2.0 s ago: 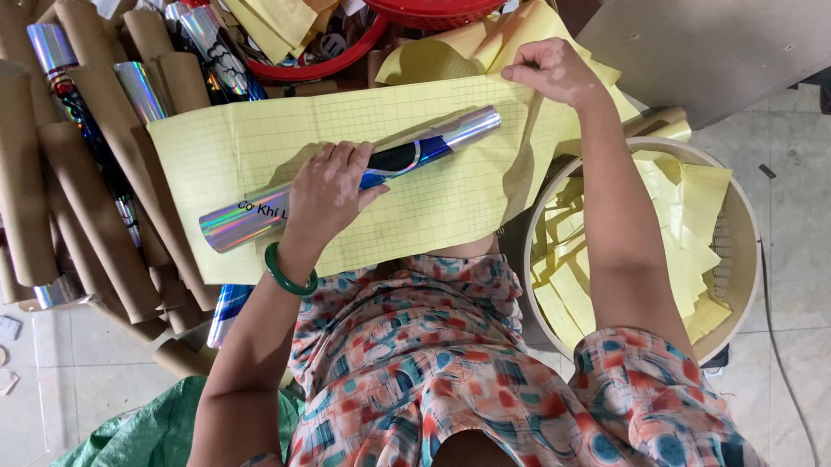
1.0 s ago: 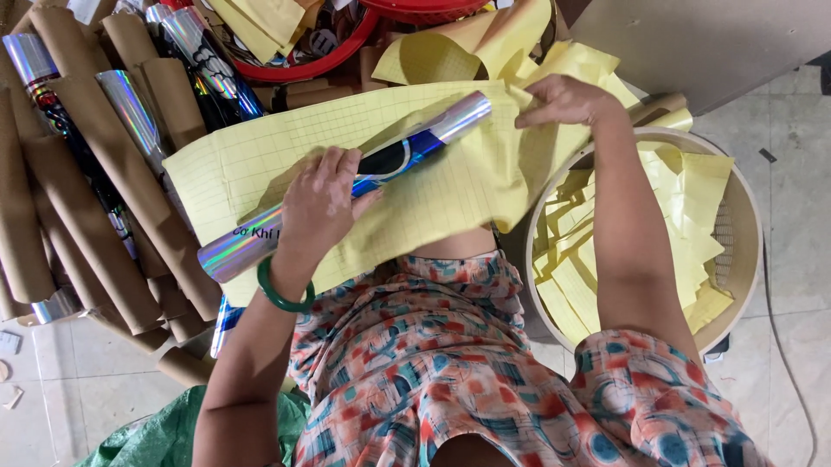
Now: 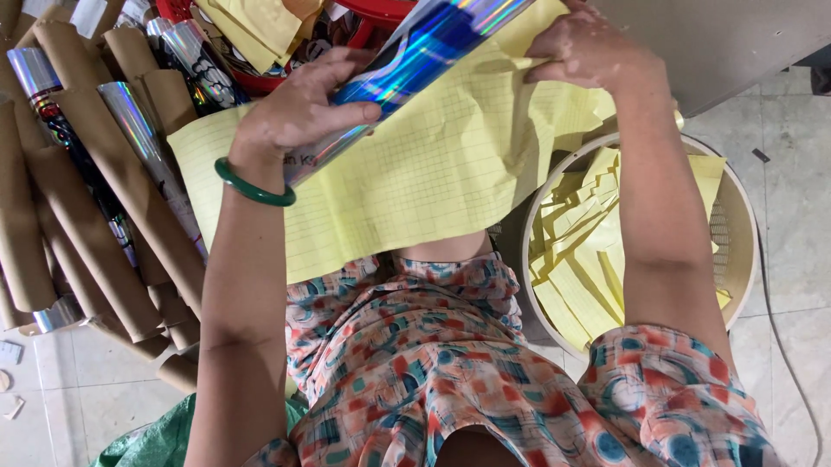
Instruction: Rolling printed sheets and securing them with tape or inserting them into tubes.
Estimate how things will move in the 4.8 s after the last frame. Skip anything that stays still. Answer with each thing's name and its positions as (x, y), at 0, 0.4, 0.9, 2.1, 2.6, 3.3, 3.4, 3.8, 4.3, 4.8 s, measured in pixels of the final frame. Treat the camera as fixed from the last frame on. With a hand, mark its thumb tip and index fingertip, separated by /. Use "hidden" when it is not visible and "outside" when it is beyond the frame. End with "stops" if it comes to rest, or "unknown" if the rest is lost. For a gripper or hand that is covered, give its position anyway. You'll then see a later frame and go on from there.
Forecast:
rolled holographic printed sheet: (396, 75) (425, 83) (433, 91) (367, 98) (372, 95) (409, 160) (396, 168) (405, 192) (412, 202) (411, 196)
long yellow grid paper sheet: (383, 175) (380, 189) (377, 191) (376, 188) (376, 188) (383, 146) (398, 142) (400, 154) (400, 157) (397, 150)
curled yellow backing sheet: (455, 48) (455, 48) (455, 48) (550, 69) (412, 53) stops
left hand: (381, 120)/(378, 77) (430, 77)/(429, 75) (442, 107)/(428, 100) (381, 82)/(372, 92) (389, 86)/(373, 92) (443, 185)/(419, 138) (431, 189)/(406, 141) (440, 200)/(415, 159) (425, 221)/(428, 170) (423, 207)/(419, 163)
right hand: (522, 83)/(514, 59) (510, 77)/(513, 68) (519, 87)/(538, 85) (557, 141)/(560, 114) (532, 153)/(508, 103) (566, 130)/(564, 126) (568, 128)/(568, 118) (566, 118)/(564, 110) (581, 116)/(580, 105) (463, 202)/(457, 186)

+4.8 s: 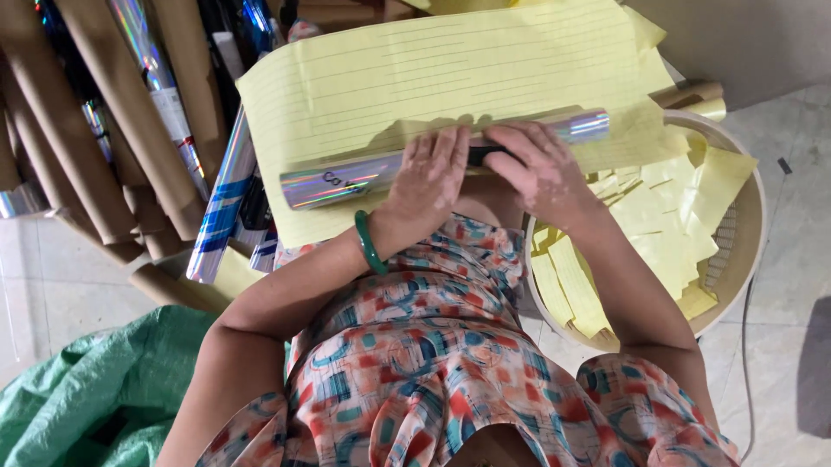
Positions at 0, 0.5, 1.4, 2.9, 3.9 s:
rolled holographic printed sheet: (444, 158) (414, 145) (435, 156) (337, 126) hidden
long yellow grid paper sheet: (448, 104) (405, 90) (429, 99) (390, 98) (439, 92)
left hand: (451, 173)/(462, 124) (423, 163)/(448, 123) (462, 162)/(470, 131) (461, 152)/(452, 92) (511, 173)/(488, 113)
right hand: (498, 177)/(499, 159) (487, 164)/(486, 158) (515, 173)/(526, 152) (507, 107)/(513, 101) (243, 150)/(287, 143)

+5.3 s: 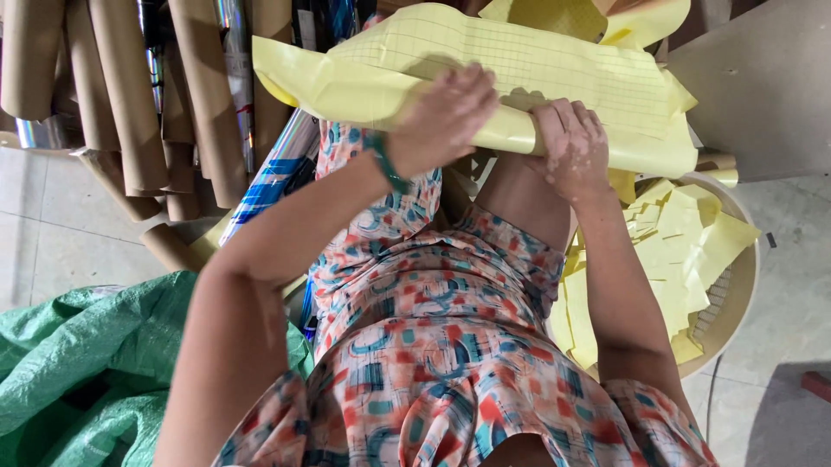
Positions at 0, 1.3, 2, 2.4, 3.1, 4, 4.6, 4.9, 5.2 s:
long yellow grid paper sheet: (480, 97) (490, 124) (507, 126) (594, 22) outside outside outside outside outside
left hand: (474, 128)/(494, 90) (403, 167)/(397, 103) (420, 118)/(433, 99) (489, 19)/outside outside outside outside outside outside
right hand: (524, 161)/(534, 109) (519, 175)/(534, 133) (546, 138)/(549, 116) unknown

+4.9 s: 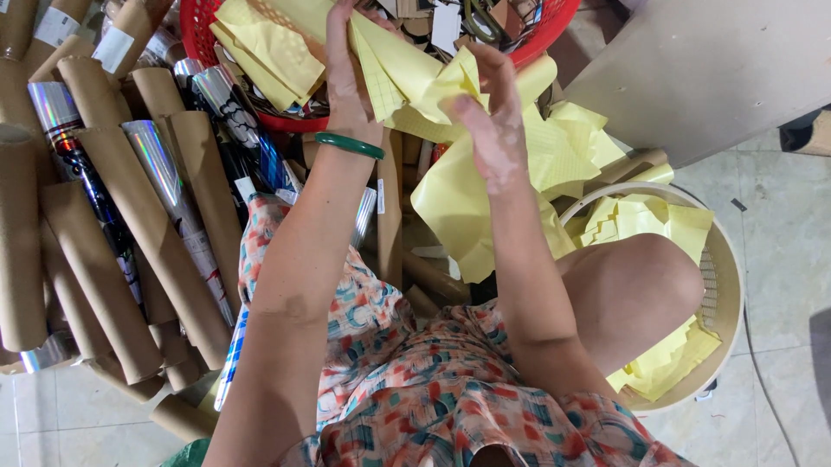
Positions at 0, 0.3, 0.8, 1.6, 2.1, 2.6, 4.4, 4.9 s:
long yellow grid paper sheet: (370, 45) (379, 51) (394, 65) (388, 63) (418, 90) (379, 179) hidden hidden
brown cardboard tube with white label: (388, 214) (388, 214) (388, 214) (388, 214) (388, 214) (388, 214) (435, 162) (456, 160)
left hand: (349, 0)/(363, 15) (361, 9)/(379, 17) (351, 5)/(380, 21) (361, 30)/(331, 44) unknown
right hand: (447, 97)/(468, 61) (467, 108)/(478, 94) (464, 112)/(451, 104) (417, 102)/(432, 95) (427, 112)/(429, 74) (391, 183)/(389, 163) (403, 182)/(418, 141) (396, 193)/(411, 139)

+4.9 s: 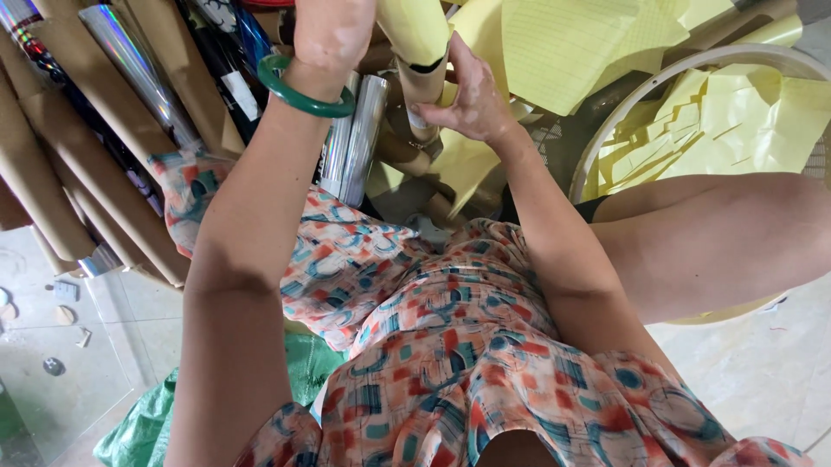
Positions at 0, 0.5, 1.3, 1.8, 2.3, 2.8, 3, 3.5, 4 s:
long yellow grid paper sheet: hidden (397, 34) (432, 34) (453, 25) (467, 24) (424, 57) (418, 91) (426, 124) (421, 103)
brown cardboard tube with white label: (422, 97) (422, 108) (430, 124) (425, 122) (419, 119) (413, 117) (411, 118) (414, 134) (408, 109)
right hand: (410, 107)/(423, 30) (409, 124)/(409, 54) (421, 125)/(415, 37) (447, 108)/outside (418, 112)/(405, 12) (410, 104)/outside (414, 106)/(397, 52) (428, 138)/(428, 123) (420, 120)/(439, 97)

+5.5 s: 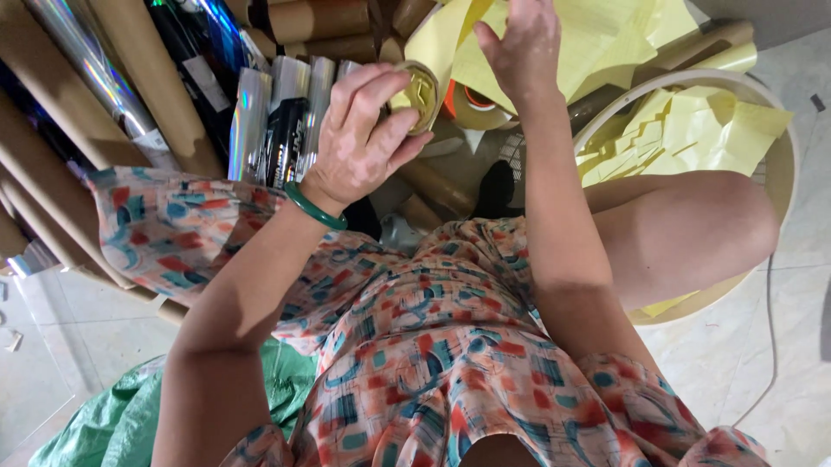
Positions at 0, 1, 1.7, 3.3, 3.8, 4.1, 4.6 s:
long yellow grid paper sheet: (413, 96) (420, 91) (426, 92) (476, 143) (470, 111) stops
curled yellow backing sheet: (565, 45) (662, 59) (669, 45) hidden hidden hidden hidden
brown cardboard tube with white label: (414, 101) (419, 95) (424, 97) (475, 147) (466, 115) stops
orange tape dispenser with tape roll: (470, 101) (470, 101) (470, 101) (597, 20) outside (632, 4) (627, 82)
left hand: (422, 133)/(410, 112) (424, 133)/(414, 113) (424, 136)/(414, 117) (459, 189)/(471, 106) unknown
right hand: (479, 23)/outside (521, 36)/(526, 8) (520, 34)/(552, 0) (628, 27)/outside (651, 40)/outside (642, 57)/(660, 4) (647, 143)/(668, 74)

